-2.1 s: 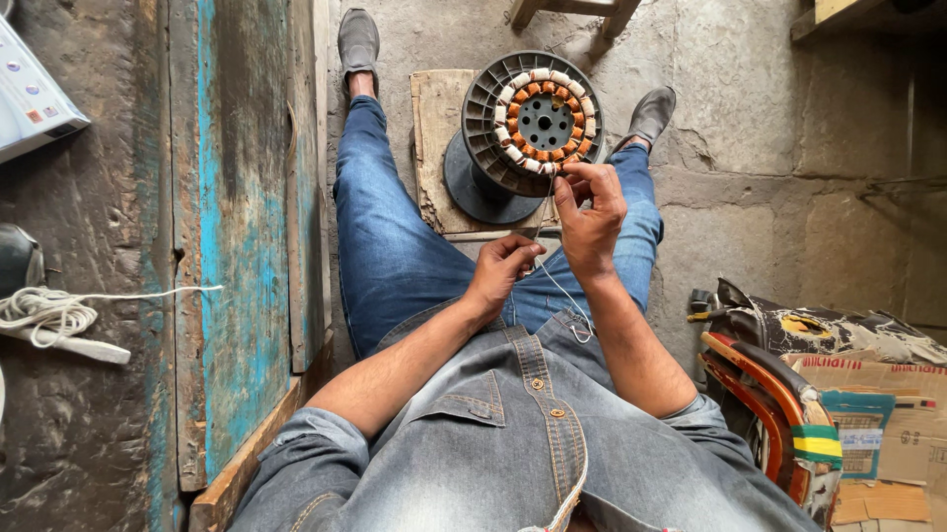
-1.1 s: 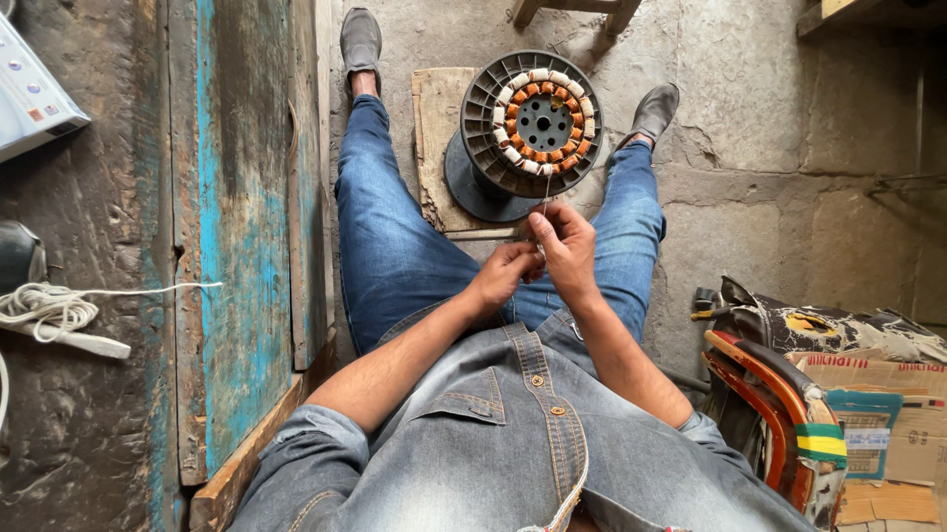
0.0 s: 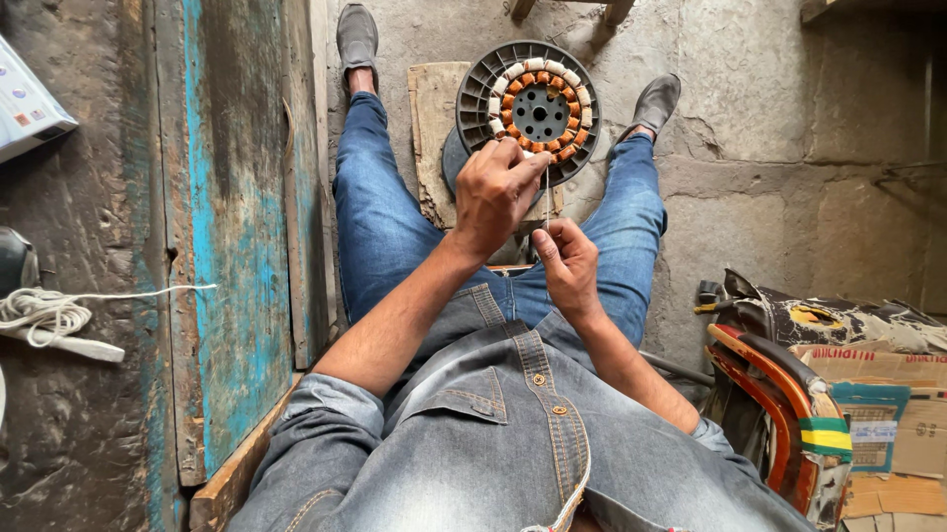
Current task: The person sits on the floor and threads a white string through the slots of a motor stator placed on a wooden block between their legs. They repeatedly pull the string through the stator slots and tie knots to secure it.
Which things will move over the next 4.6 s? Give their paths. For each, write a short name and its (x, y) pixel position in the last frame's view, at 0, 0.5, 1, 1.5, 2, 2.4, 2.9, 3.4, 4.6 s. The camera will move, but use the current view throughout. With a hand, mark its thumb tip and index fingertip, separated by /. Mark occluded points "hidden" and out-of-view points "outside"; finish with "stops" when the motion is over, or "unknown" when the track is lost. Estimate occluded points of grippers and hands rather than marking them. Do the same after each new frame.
white lacing string: (549, 199) (541, 218) (542, 219) (556, 203) (560, 213) (557, 216) (535, 232) (564, 256) (558, 213)
left hand: (540, 173)/(547, 152) (546, 160)/(541, 154) (549, 153)/(536, 160) (543, 160)/(534, 161) (542, 169)/(537, 166) (541, 173)/(535, 164) (534, 177)/(537, 159) (530, 254)/(517, 250) (491, 203)/(485, 184)
right hand: (537, 234)/(538, 240) (526, 241)/(535, 247) (547, 246)/(550, 251) (573, 227)/(573, 241) (566, 221)/(568, 239) (578, 222)/(584, 239) (554, 258)/(545, 270) (637, 264)/(636, 256) (629, 225)/(620, 225)

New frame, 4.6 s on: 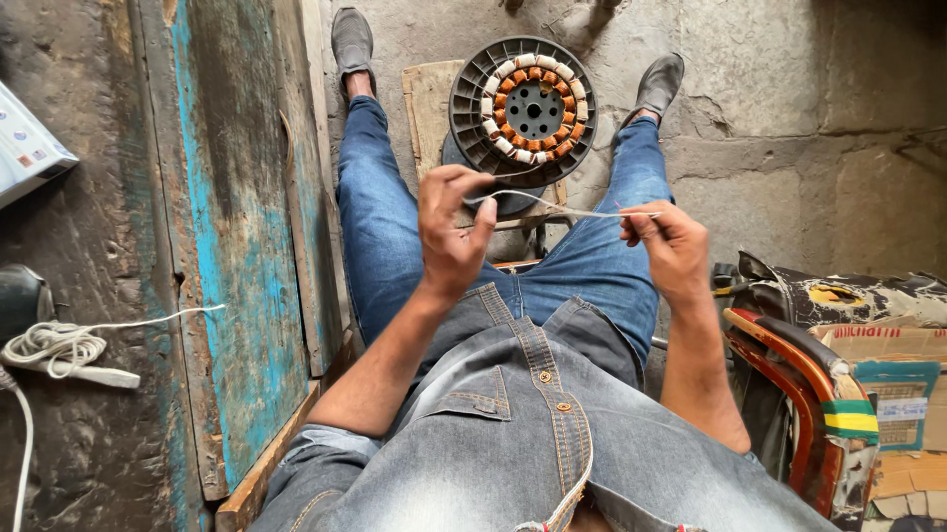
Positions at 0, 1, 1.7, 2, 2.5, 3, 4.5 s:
white lacing string: (559, 207) (575, 208) (594, 151) (591, 152) (564, 143) (552, 155) (553, 157)
left hand: (491, 202)/(483, 183) (533, 224)/(539, 203) (497, 232)/(494, 221) (498, 231)/(494, 226) stops
right hand: (634, 214)/(624, 214) (563, 197)/(565, 183) (578, 132)/(572, 121) (576, 137)/(569, 135) (545, 135)/(539, 117) (597, 116)/(596, 99) (552, 183)/(550, 190)

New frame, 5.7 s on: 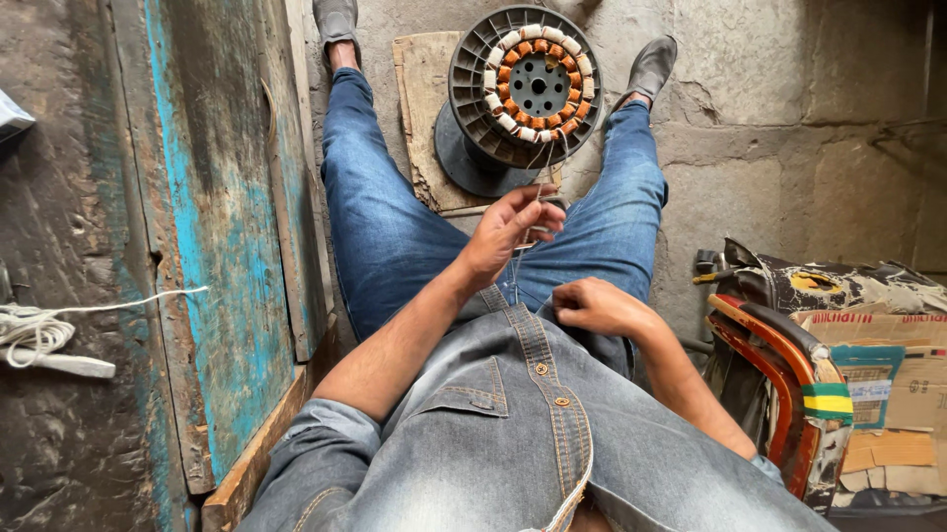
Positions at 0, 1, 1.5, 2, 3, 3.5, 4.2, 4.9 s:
white lacing string: (539, 189) (531, 196) (528, 198) (524, 194) (525, 191) (528, 192) (534, 193) (553, 207)
left hand: (533, 205)/(550, 201) (512, 246)/(510, 265) (511, 242)/(505, 261) (504, 230)/(498, 250) (503, 227)/(492, 242) (515, 228)/(498, 243) (516, 232)/(502, 250) (529, 279)/(509, 286)
right hand: (563, 316)/(566, 312) (554, 144)/(557, 147) (553, 152)/(564, 144) (555, 147)/(563, 131) (558, 144)/(564, 140) (552, 148)/(558, 132) (556, 141)/(563, 132) (555, 184)/(544, 169)

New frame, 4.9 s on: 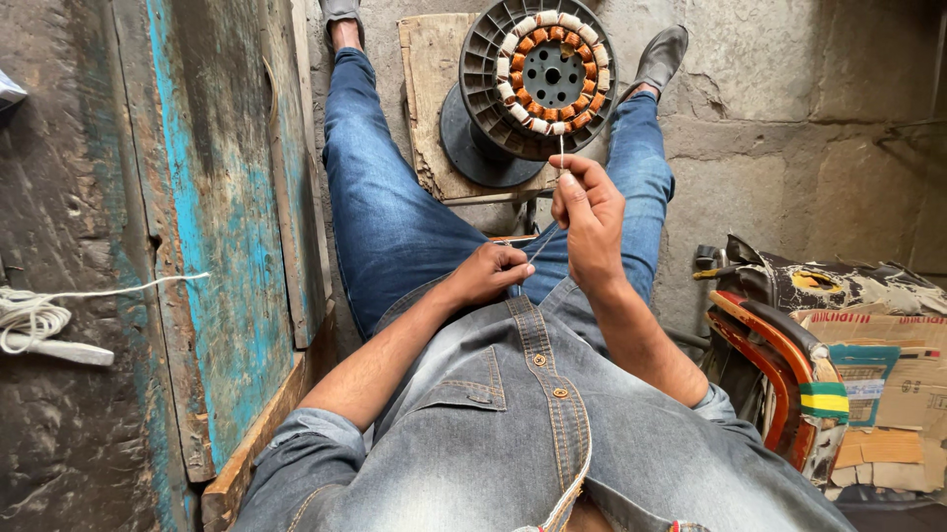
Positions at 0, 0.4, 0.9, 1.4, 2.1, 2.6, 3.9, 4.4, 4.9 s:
white lacing string: (561, 199) (561, 191) (585, 153) (564, 165) (549, 187) (574, 213) (575, 234) (590, 187) (604, 167)
left hand: (533, 271)/(512, 278) (530, 262)/(517, 268) (543, 167)/(543, 134) (547, 152)/(565, 130) (585, 296)/(601, 248) (548, 214)/(534, 215) (552, 273)/(528, 174) (561, 260)/(556, 231) (545, 275)/(545, 230)
right hand: (564, 176)/(553, 160) (565, 186)/(555, 174) (613, 173)/(592, 195) (586, 165)/(588, 196) (560, 265)/(553, 253) (656, 219)/(647, 214) (561, 245)/(546, 230) (598, 118)/(605, 106) (589, 97)/(588, 92)

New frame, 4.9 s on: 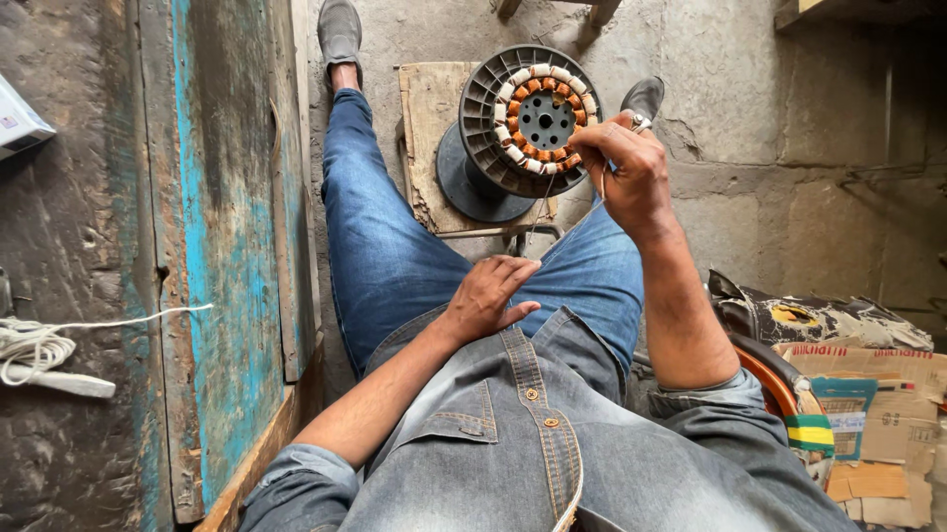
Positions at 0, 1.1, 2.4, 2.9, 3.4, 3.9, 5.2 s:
white lacing string: (592, 207) (526, 211) (511, 257) (531, 245) (524, 243) (533, 217) (569, 164)
left hand: (536, 308)/(536, 264) (537, 301)/(531, 261) (547, 309)/(544, 277) (543, 308)/(541, 279) (533, 306)/(547, 285) (536, 275)/(545, 225) (572, 140)/(647, 121)
right hand: (577, 143)/(576, 139) (560, 140)/(569, 138) (539, 158)/(535, 123) (552, 159)/(552, 147) (552, 182)/(552, 187) (555, 205)/(555, 218) (568, 279)/(569, 286)

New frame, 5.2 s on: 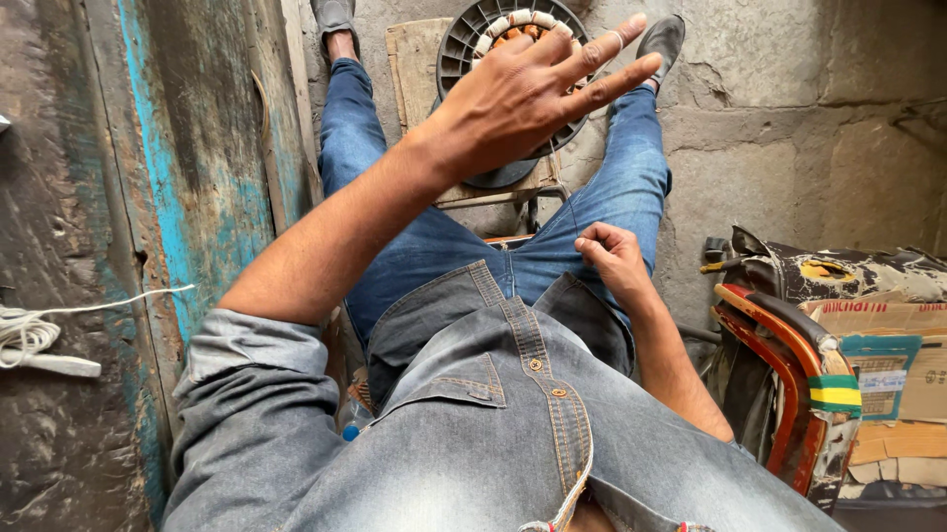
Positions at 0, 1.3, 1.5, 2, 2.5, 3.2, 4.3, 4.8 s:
white lacing string: (570, 118) (561, 155) (558, 146) (610, 143) (617, 176) (603, 204) (531, 207) (552, 173)
left hand: (567, 89)/(644, 60) (548, 108)/(579, 24) (535, 70)/outside (563, 89)/(547, 55) (538, 88)/(533, 72) (547, 123)/(552, 109) (550, 131)/(542, 124) (540, 132)/(539, 123)
right hand: (577, 242)/(579, 250) (598, 248)/(601, 255) (628, 252)/(629, 257) (813, 195)/(809, 207) (867, 179)/(831, 218) (675, 211)/(680, 228) (558, 203)/(549, 221) (564, 164)/(572, 145)

